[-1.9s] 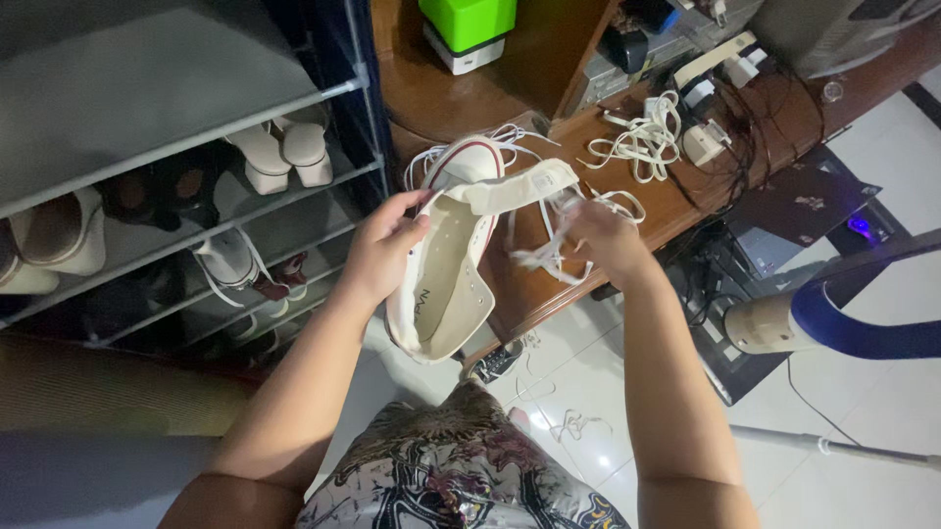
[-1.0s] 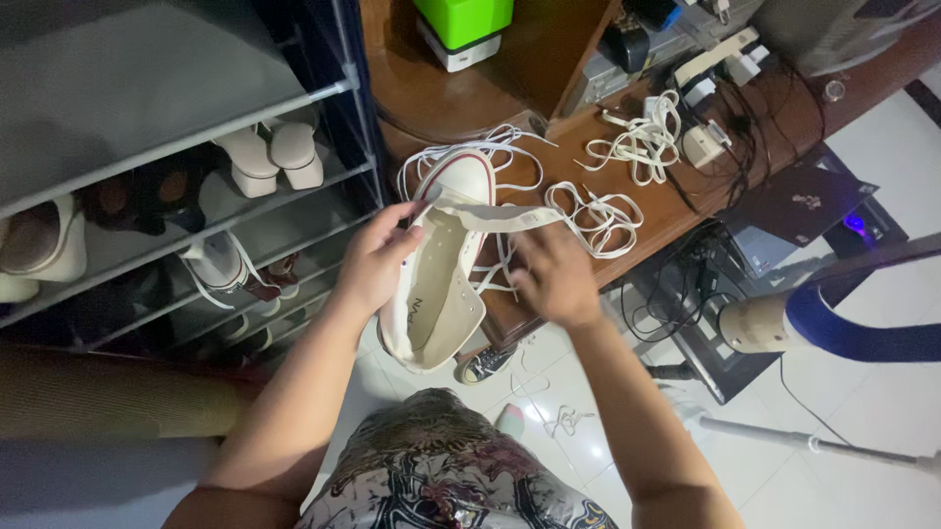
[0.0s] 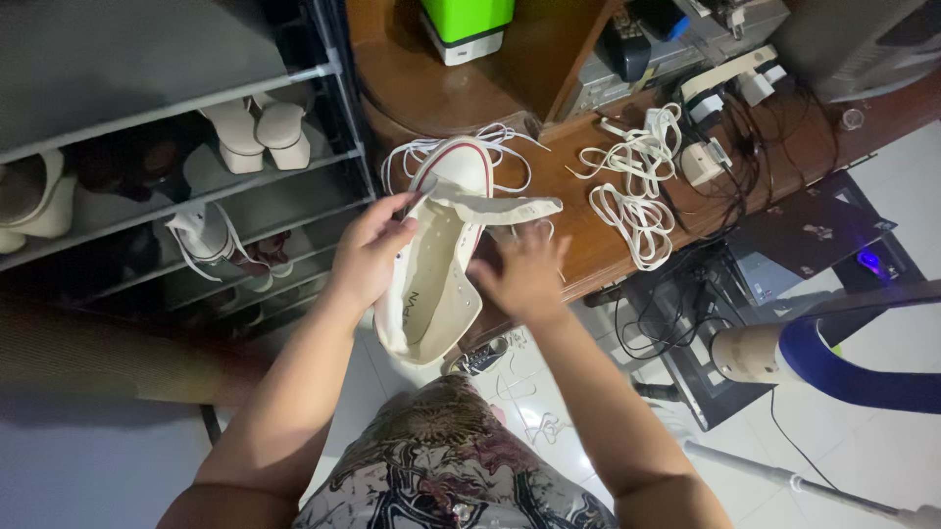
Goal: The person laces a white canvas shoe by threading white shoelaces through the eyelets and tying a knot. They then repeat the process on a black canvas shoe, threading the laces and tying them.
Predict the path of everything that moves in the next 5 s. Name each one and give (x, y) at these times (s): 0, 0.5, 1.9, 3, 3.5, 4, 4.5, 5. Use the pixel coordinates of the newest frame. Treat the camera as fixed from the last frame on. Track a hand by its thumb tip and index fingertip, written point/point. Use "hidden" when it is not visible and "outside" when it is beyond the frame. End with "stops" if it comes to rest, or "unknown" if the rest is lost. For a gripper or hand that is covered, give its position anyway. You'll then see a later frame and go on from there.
white high-top canvas sneaker: (435, 253) (439, 256) (469, 282) outside outside outside outside outside
white flat shoelace: (526, 232) (505, 248) (558, 266) stops
left hand: (415, 225)/(418, 200) (420, 224)/(423, 200) (448, 249)/(457, 224) outside outside outside outside outside
right hand: (480, 273)/(498, 237) (537, 247)/(547, 241) (559, 261)/(570, 233) outside outside outside outside outside

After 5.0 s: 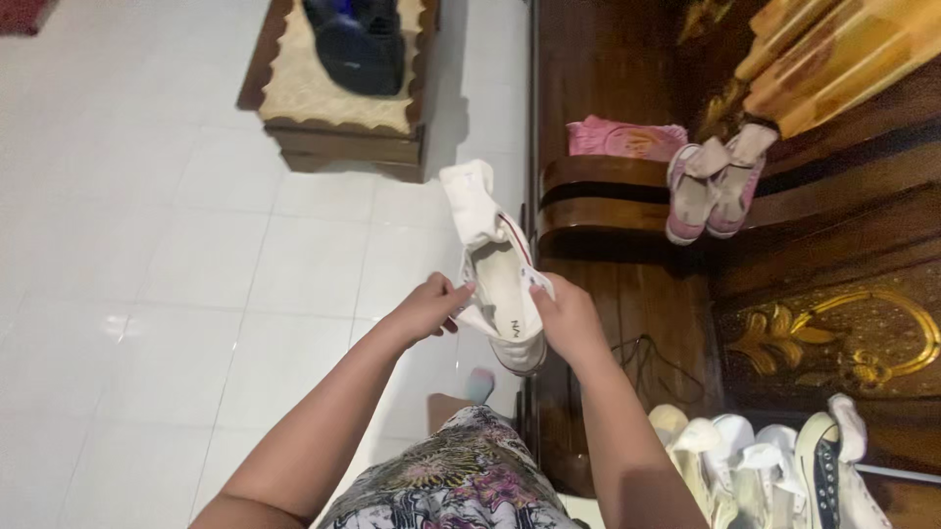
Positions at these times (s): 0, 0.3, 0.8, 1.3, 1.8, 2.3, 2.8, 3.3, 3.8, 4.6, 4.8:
white high-top canvas sneaker: (503, 287) (499, 253) (507, 204) (540, 216) (596, 219) hidden hidden hidden hidden hidden hidden
left hand: (473, 284)/(451, 298) (479, 262)/(473, 274) (500, 206)/(502, 210) (534, 237)/(538, 211) (555, 360)/(559, 370) (436, 510)/outside outside outside unknown
right hand: (535, 288)/(531, 279) (524, 261)/(524, 258) (537, 241)/(558, 233) (563, 269)/(614, 294) (475, 500)/outside outside outside outside unknown

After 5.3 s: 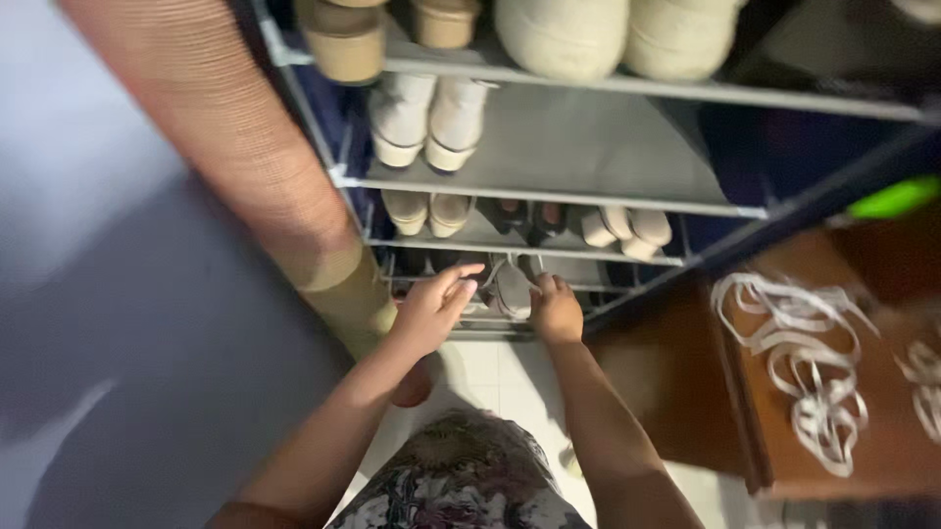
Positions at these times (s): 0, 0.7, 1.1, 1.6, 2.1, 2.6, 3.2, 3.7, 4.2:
white high-top canvas sneaker: (512, 288) outside outside outside outside outside outside outside outside
left hand: (477, 288)/(483, 269) (767, 528)/(732, 516) outside (891, 487)/(866, 475) (937, 491)/(931, 489) (940, 522)/outside (932, 521)/(915, 503) (937, 526)/(934, 508) (924, 525)/outside
right hand: (533, 289)/(539, 276) outside outside outside outside outside outside outside outside

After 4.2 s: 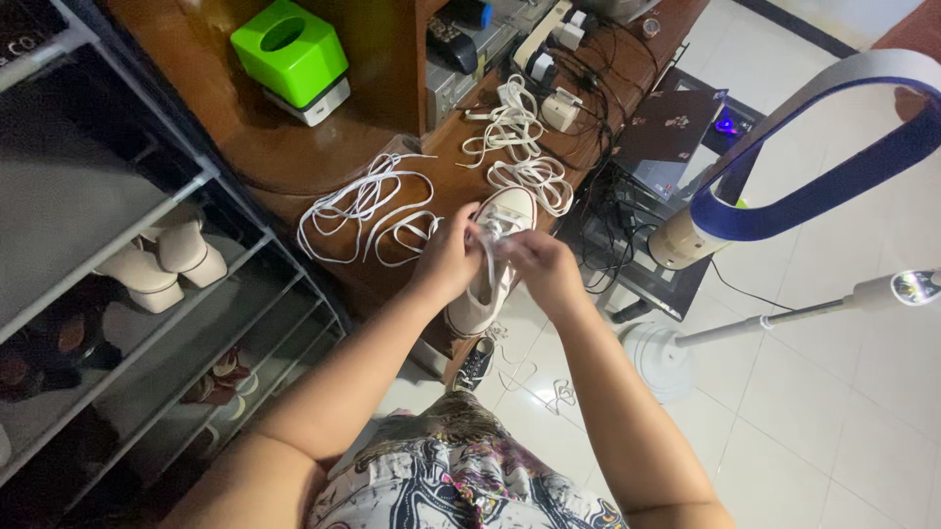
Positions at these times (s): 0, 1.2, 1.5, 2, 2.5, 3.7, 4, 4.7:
white high-top canvas sneaker: (493, 262) (497, 268) (490, 262) (498, 266) (497, 271) (572, 287) (597, 333) (611, 360)
left hand: (481, 251)/(476, 202) (482, 243)/(478, 240) (469, 234)/(467, 222) (467, 243)/(483, 214) (475, 227)/(463, 195) (534, 279)/(524, 276) (591, 303)/(582, 287) (588, 321)/(598, 316)
right hand: (506, 250)/(505, 250) (510, 281)/(520, 283) (497, 270)/(521, 284) (517, 278)/(516, 288) (522, 281)/(515, 285) (594, 280)/(586, 277) (634, 292)/(621, 281) (648, 315)/(649, 291)

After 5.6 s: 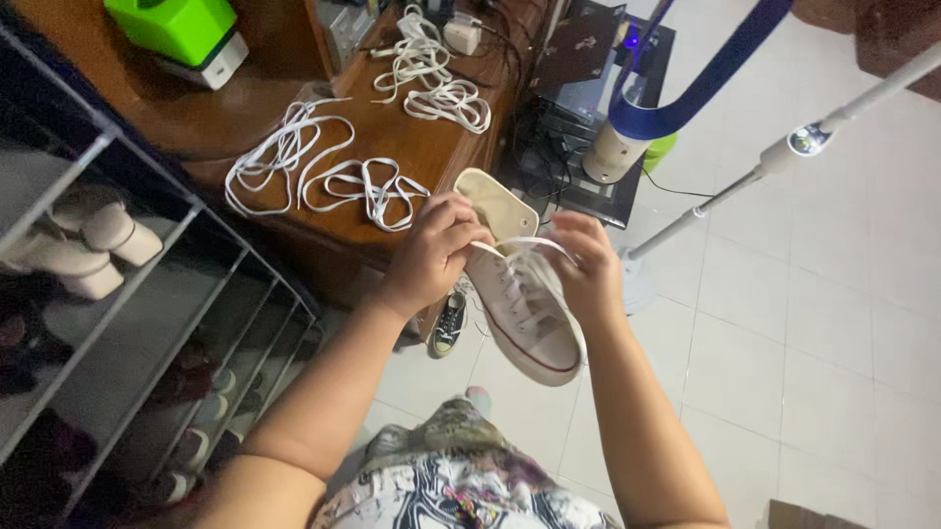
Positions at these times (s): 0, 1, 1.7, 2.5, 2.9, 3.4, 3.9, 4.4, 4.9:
white high-top canvas sneaker: (518, 287) (605, 314) (662, 299) (632, 298) (605, 285) (558, 281) (588, 255) (626, 269) (692, 274)
left hand: (473, 247)/(489, 239) (565, 273)/(580, 266) (619, 267)/(634, 259) (598, 275)/(612, 270) (556, 253)/(571, 245) (529, 248)/(537, 240) (558, 280)/(563, 259) (594, 249)/(598, 250) (679, 262)/(662, 263)
right hand: (543, 249)/(548, 235) (642, 317)/(652, 331) (704, 272)/(699, 263) (650, 274)/(667, 244) (785, 238)/(762, 245) (572, 291)/(571, 260) (620, 282)/(633, 237) (656, 288)/(677, 242) (681, 280)/(690, 278)

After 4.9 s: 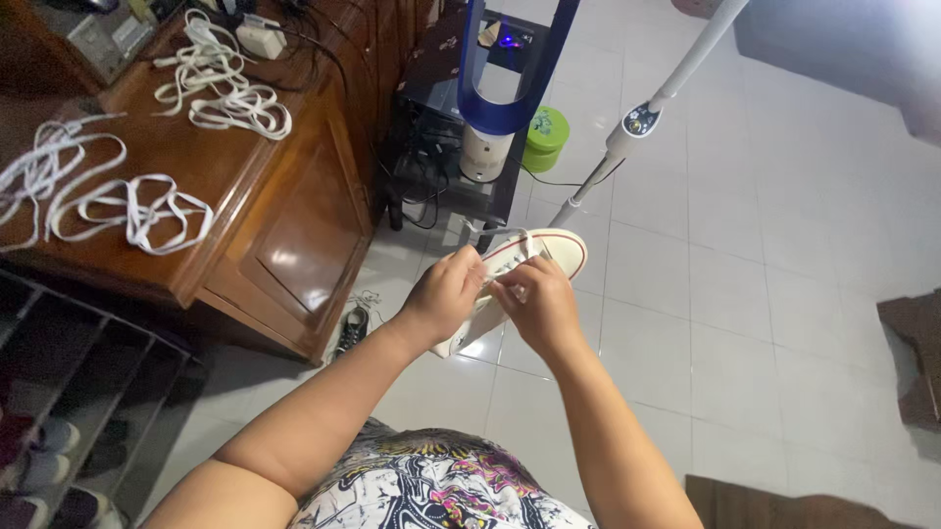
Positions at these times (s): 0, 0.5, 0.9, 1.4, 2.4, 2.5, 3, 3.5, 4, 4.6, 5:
white high-top canvas sneaker: (507, 279) (546, 260) (500, 256) (461, 265) (428, 299) (441, 294) (473, 294) (499, 287) (498, 290) (425, 317) (359, 318)
left hand: (487, 269)/(477, 272) (541, 273)/(524, 267) (484, 267)/(468, 269) (425, 261)/(409, 266) (394, 259)/(378, 238) (398, 261)/(382, 250) (429, 288)/(443, 276) (470, 262)/(480, 263) (460, 271)/(474, 264) (372, 299)/(396, 291) (315, 293)/(338, 283)
right hand: (500, 287)/(509, 283) (546, 279)/(557, 271) (577, 257)/(590, 243) (513, 268)/(519, 265) (445, 265)/(446, 272) (457, 262)/(454, 270) (500, 247)/(495, 254) (578, 255)/(577, 270) (508, 274)/(503, 266) (447, 295)/(440, 286) (441, 281)/(417, 256)

